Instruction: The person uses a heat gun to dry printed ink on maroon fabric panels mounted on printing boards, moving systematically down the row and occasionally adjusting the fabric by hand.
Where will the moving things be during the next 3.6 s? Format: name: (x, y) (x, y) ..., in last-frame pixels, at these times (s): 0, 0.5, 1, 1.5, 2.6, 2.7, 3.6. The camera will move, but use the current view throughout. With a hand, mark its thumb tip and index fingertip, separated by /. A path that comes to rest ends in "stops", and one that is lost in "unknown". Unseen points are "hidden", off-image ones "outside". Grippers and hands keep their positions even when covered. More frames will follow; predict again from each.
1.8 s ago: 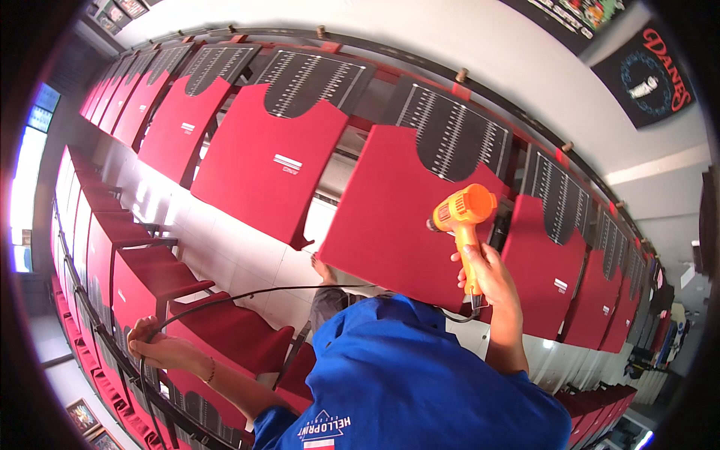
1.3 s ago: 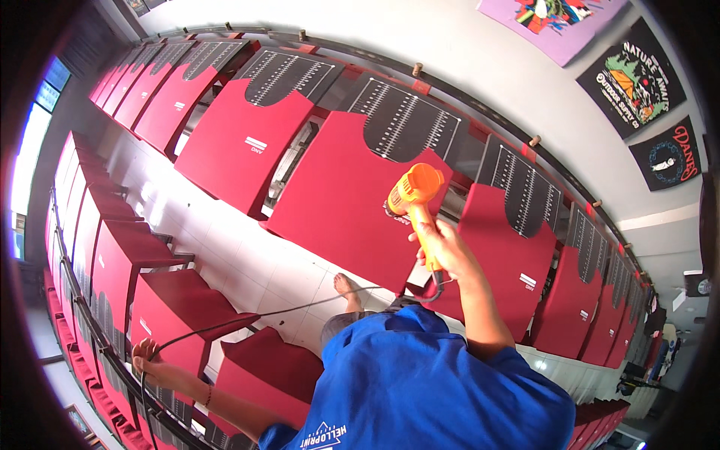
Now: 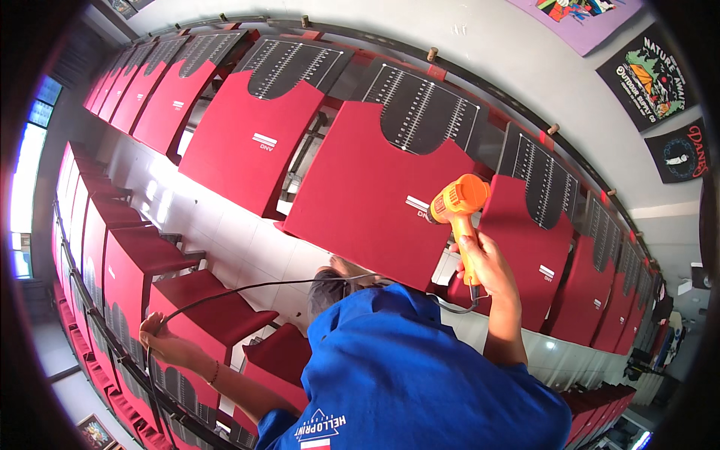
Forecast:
orange heat gun: (460, 211) (278, 142) (240, 112) (244, 119) (177, 119) (174, 122) (157, 96)
black power cord: (259, 285) (186, 261) (157, 218) (148, 232) (121, 239) (115, 237) (104, 148)
left hand: (141, 335)/(147, 317) (92, 295)/(99, 284) (86, 271)/(93, 263) (80, 267)/(86, 258) (61, 257)/(65, 250) (60, 249)/(64, 241) (49, 167)/(55, 165)
right hand: (464, 236)/(457, 235) (280, 159)/(285, 166) (235, 125)/(246, 131) (242, 131)/(249, 137) (172, 130)/(183, 131) (168, 135)/(178, 133) (150, 108)/(156, 112)

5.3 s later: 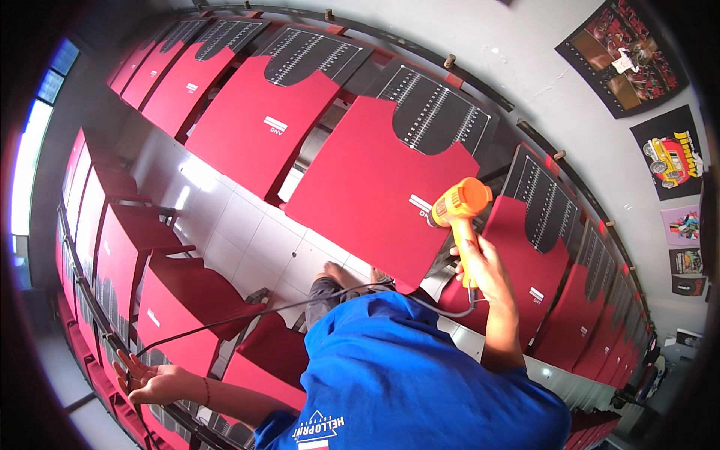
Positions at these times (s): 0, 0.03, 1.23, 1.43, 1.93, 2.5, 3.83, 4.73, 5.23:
orange heat gun: (461, 214) (462, 214) (251, 95) (253, 93) (263, 99) (269, 106) (169, 67) (176, 73) (152, 71)
black power cord: (259, 314) (257, 315) (147, 219) (142, 218) (143, 196) (132, 188) (101, 167) (103, 135) (97, 125)
left hand: (127, 399)/(122, 371) (124, 395)/(119, 365) (62, 272)/(69, 263) (57, 258)/(66, 252) (53, 257)/(61, 243) (45, 223)/(54, 211) (45, 194)/(45, 191) (50, 158)/(55, 155) (55, 137)/(59, 136)
right hand: (464, 240)/(457, 237) (465, 241)/(458, 237) (249, 106)/(255, 120) (251, 106)/(256, 117) (255, 114)/(264, 120) (257, 123)/(266, 129) (162, 75)/(168, 81) (166, 83)/(174, 88) (144, 78)/(150, 82)

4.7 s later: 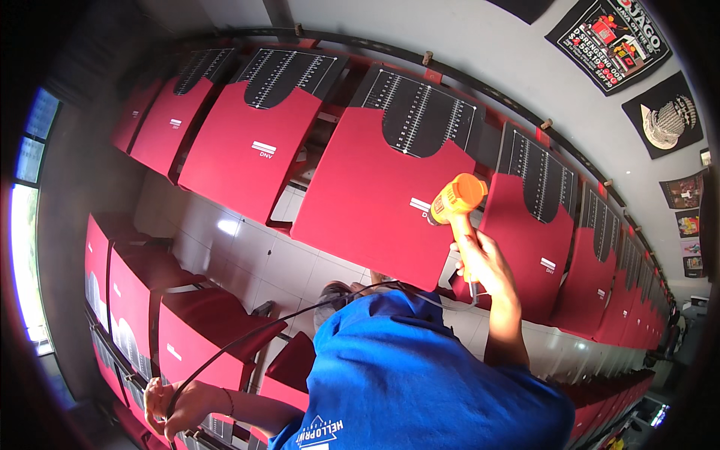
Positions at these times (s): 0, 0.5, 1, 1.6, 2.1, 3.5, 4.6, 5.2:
orange heat gun: (458, 210) (352, 176) (234, 120) (237, 123) (255, 131) (150, 103) (158, 108) (114, 111)
black power cord: (270, 324) (201, 287) (139, 235) (130, 244) (138, 228) (93, 189) (91, 182) (77, 179)
left hand: (172, 441)/(147, 400) (100, 350)/(98, 325) (66, 313)/(72, 300) (60, 290)/(66, 281) (55, 288)/(59, 272) (50, 229)/(56, 223) (47, 211)/(51, 209) (37, 207)/(42, 208)
right hand: (463, 236)/(457, 235) (360, 202)/(357, 203) (230, 133)/(240, 139) (234, 139)/(242, 144) (252, 151)/(259, 155) (145, 111)/(153, 116) (151, 119)/(160, 122) (112, 115)/(117, 122)

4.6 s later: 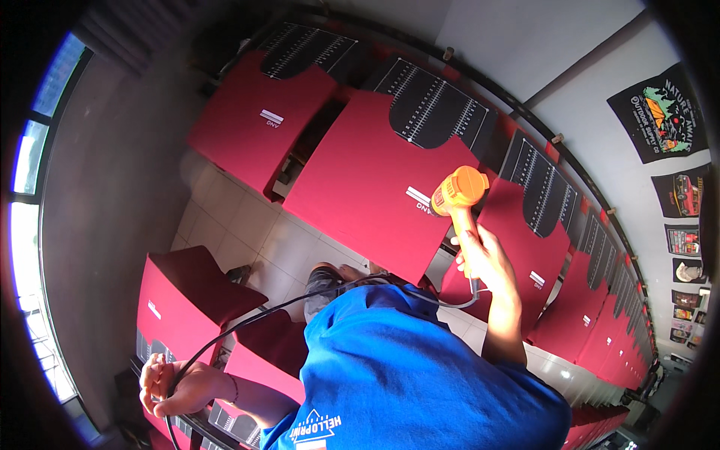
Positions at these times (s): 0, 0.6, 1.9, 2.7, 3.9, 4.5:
orange heat gun: (459, 202) (263, 120) (251, 90) (262, 96) (124, 174) (111, 252)
black power cord: (264, 313) (153, 251) (129, 236) (126, 242) (131, 345) (174, 338)
left hand: (158, 419)/(146, 384) (64, 329)/(70, 313) (68, 320)/(68, 300) (66, 311)/(69, 294) (108, 294)/(113, 285) (143, 269)/(151, 261)
right hand: (466, 231)/(458, 229) (269, 133)/(274, 147) (247, 106)/(257, 111) (258, 113)/(270, 117) (134, 187)/(134, 182) (119, 247)/(119, 253)

